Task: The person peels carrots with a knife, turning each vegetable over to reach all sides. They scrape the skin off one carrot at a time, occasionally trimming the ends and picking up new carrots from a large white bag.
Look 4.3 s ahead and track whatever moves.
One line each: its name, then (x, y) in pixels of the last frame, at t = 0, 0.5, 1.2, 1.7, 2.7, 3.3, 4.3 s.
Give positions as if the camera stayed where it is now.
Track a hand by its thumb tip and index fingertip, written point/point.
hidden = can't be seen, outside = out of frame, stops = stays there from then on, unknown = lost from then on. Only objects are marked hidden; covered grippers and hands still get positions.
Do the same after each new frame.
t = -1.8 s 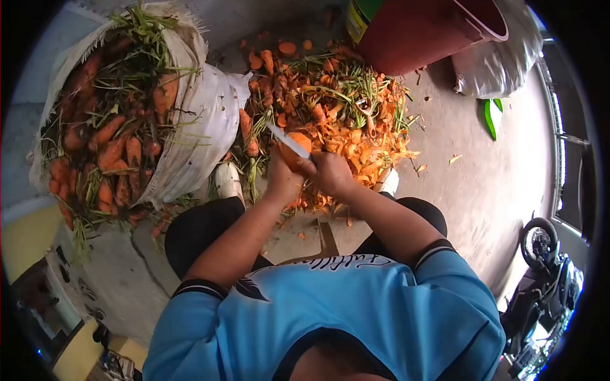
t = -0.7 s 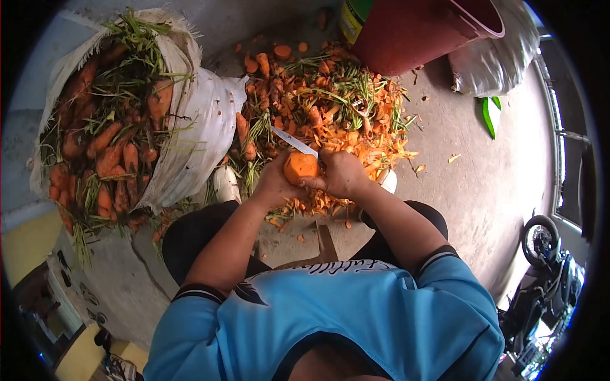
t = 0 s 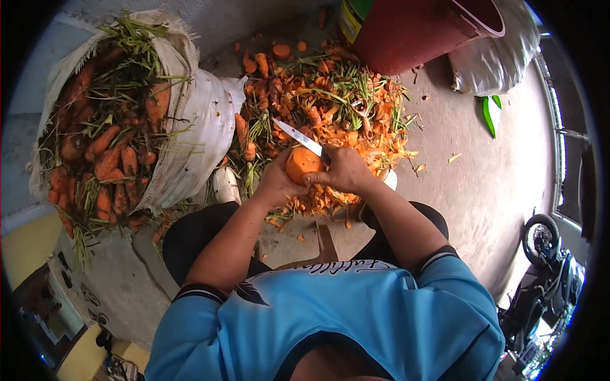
kitchen knife with black handle: (313, 146) (297, 155) (296, 150) (322, 172) (297, 157) (292, 159) (277, 160)
large thick carrot: (304, 165) (299, 171) (291, 159) (292, 161) (279, 172) (280, 174) (285, 174)
left hand: (310, 189)/(303, 153) (307, 192)/(300, 159) (291, 176)/(273, 147) (297, 177)/(282, 154) (272, 141)/(288, 142) (269, 144)/(290, 145) (272, 138)/(285, 143)
right hand: (305, 181)/(331, 163) (300, 178)/(321, 169) (296, 161)/(310, 178) (311, 145)/(312, 169) (286, 181)/(306, 168) (284, 176)/(301, 168) (289, 171)/(295, 176)

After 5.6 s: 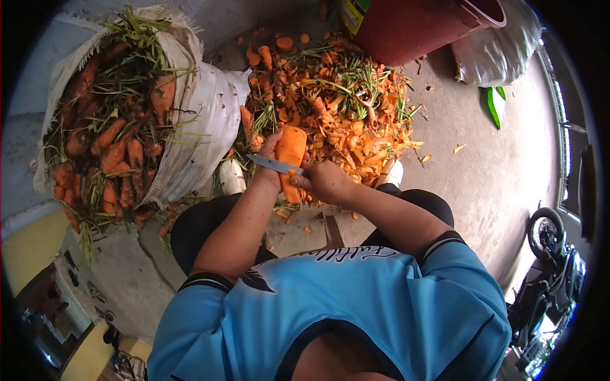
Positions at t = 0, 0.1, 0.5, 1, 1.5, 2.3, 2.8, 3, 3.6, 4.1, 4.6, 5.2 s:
kitchen knife with black handle: (290, 170) (283, 175) (350, 127) (320, 140) (450, 29) (344, 86) (314, 106) (316, 108) (308, 126) (335, 142) (328, 127) (333, 138)
small carrot: (318, 107) (318, 107) (318, 107) (318, 107) (318, 107) (317, 103) (323, 109) (324, 112) (299, 140) (296, 145) (302, 140) (298, 139)
left hand: (278, 130)/(299, 137) (275, 129)/(300, 134) (267, 125)/(300, 130) (305, 160)/(297, 122) (270, 129)/(268, 124) (304, 157)/(303, 150) (315, 159)/(314, 154) (317, 163)/(316, 158) (295, 149)/(274, 124) (292, 144)/(289, 140) (306, 143)/(305, 131) (289, 131)/(291, 123)
right hand: (292, 181)/(303, 178) (289, 182)/(301, 186) (342, 132)/(345, 127) (312, 168)/(307, 162) outside (315, 105)/(325, 100) (316, 118)/(323, 109) (325, 116)/(325, 111) (314, 145)/(315, 146) (333, 148)/(335, 156) (320, 131)/(325, 149) (331, 138)/(329, 144)

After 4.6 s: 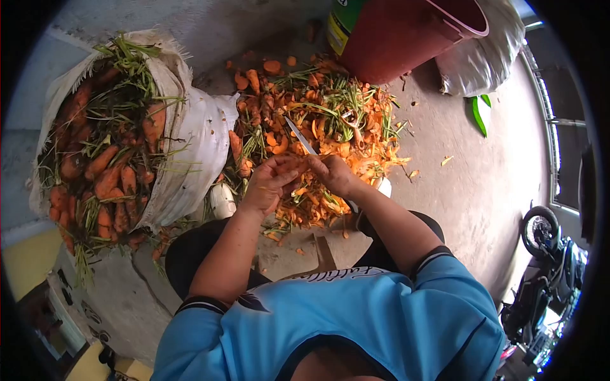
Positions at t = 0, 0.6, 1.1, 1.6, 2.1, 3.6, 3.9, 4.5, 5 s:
kitchen knife with black handle: (314, 154) (323, 166) stops
small carrot: (290, 168) (285, 166) (283, 173) (283, 165) (277, 185) (300, 197) stops
pink Y-shaped peeler: (355, 126) (355, 126) (357, 127) (361, 114) (312, 142) (318, 182) (320, 180) (325, 176) (317, 188)
left hand: (293, 171)/(292, 159) (277, 160)/(278, 151) (281, 167)/(286, 160) (271, 155)/(286, 160) (270, 173)/(280, 173) (295, 170)/(309, 173) (298, 172)/(312, 175) (297, 172)/(312, 171) (307, 179)/(319, 174)
right hand: (306, 158)/(312, 174) (317, 164)/(316, 170) (353, 133)/(360, 133) (356, 115)/(359, 118) (335, 161)/(332, 159) (330, 144)/(334, 149) (334, 141)/(336, 144) (329, 140)/(335, 149) (322, 156)/(334, 158)

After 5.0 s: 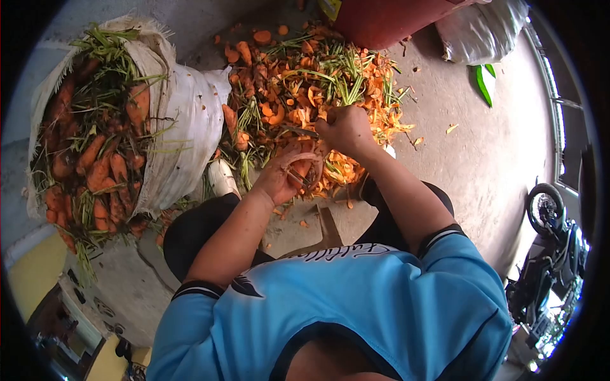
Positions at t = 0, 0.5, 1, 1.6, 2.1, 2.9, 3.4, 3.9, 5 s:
pink Y-shaped peeler: (315, 156) (342, 121) (323, 155) (320, 152) (330, 139) (338, 124) (332, 129) (323, 145) (330, 131)
left hand: (303, 146)/(316, 141) (301, 151)/(312, 149) (301, 152)/(313, 149) (297, 147)/(311, 145) (301, 152)/(309, 151) (300, 150)/(312, 154) (296, 148)/(301, 151) (299, 151)/(307, 148) (291, 147)/(301, 148)
right hand: (319, 122)/(332, 123) (349, 97)/(358, 107) (325, 119)/(334, 123) (324, 116)/(333, 121) (333, 107)/(343, 118) (347, 97)/(357, 110) (339, 98)/(350, 110) (323, 113)/(337, 121) (336, 101)/(347, 115)

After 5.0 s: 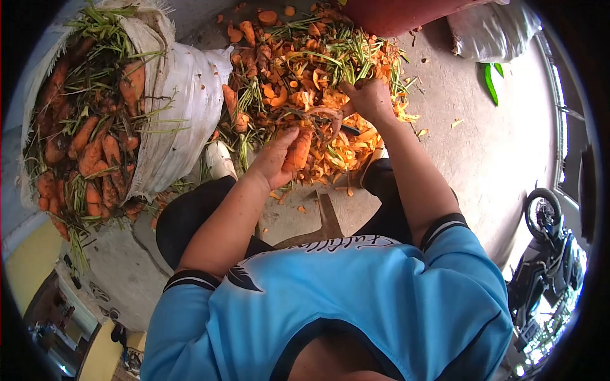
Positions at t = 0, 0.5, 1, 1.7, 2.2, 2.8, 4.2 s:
small carrot: (298, 150) (302, 157) (299, 157) (297, 158) (299, 158) (283, 132) (292, 141)
pink Y-shaped peeler: (336, 115) (339, 110) (333, 119) (331, 121) (331, 115) (314, 138) (316, 128)
left hand: (295, 130)/(304, 132) (302, 138)/(310, 138) (298, 137)/(308, 135) (298, 136)/(307, 138) (299, 137)/(309, 143) (262, 109)/(276, 114) (264, 117)/(297, 119)
right hand: (345, 84)/(355, 100) (349, 81)/(359, 98) (338, 85)/(351, 103) (337, 89)/(348, 107) (336, 82)/(343, 100) (312, 137)/(326, 134) (327, 90)/(336, 106)

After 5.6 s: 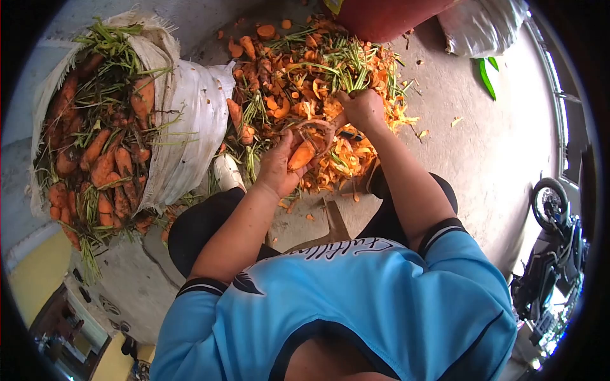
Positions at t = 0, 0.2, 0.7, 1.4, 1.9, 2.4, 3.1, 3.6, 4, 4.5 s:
small carrot: (302, 155) (303, 161) (305, 159) (298, 158) (302, 160) (309, 151) (307, 150) (302, 144) (303, 148) (298, 140)
pink Y-shaped peeler: (329, 129) (329, 133) (329, 133) (322, 139) (327, 133) (342, 118) (337, 127) (327, 91) (316, 92) (316, 92)
left hand: (284, 129)/(304, 131) (297, 141)/(309, 140) (299, 146)/(310, 143) (291, 134)/(302, 138) (305, 147)/(309, 142) (316, 164)/(314, 144) (311, 162)/(309, 144) (299, 140)/(302, 138) (293, 137)/(305, 142) (299, 138)/(299, 133)
right hand: (341, 94)/(351, 108) (339, 96)/(347, 108) (337, 100)/(347, 112) (332, 102)/(342, 114) (341, 98)/(350, 110) (357, 91)/(361, 104) (348, 97)/(361, 113) (353, 84)/(362, 77) (315, 146)/(309, 132) (311, 141)/(313, 136)

